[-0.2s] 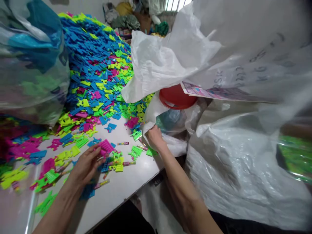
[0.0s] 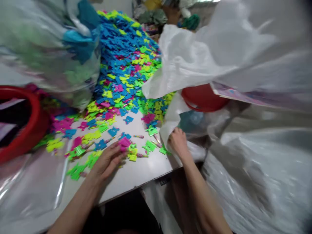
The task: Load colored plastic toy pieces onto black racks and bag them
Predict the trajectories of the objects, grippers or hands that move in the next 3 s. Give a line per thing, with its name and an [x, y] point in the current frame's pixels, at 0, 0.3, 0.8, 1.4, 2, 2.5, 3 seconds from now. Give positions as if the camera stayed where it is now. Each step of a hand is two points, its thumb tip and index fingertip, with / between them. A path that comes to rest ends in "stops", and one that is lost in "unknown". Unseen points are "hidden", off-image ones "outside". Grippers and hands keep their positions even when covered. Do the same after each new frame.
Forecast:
pink plastic toy piece: [124, 144] [123, 147] [120, 153] [118, 161] [122, 163] [115, 169] [112, 165]
small pink and yellow stick: hidden hidden [171, 144] [134, 161] [133, 163] [129, 170] [124, 168]
left hand: [123, 147]/[120, 143] [118, 145]/[120, 144] [120, 156]/[118, 149] [120, 159]/[120, 156] [126, 161]/[123, 158] [120, 164]/[118, 163] [118, 163]/[113, 159]
right hand: [170, 137]/[169, 137] [170, 143]/[171, 146] [168, 140]/[171, 139] [129, 162]/[131, 161] [130, 164]/[130, 163] [125, 170]/[123, 169] [122, 169]/[119, 167]

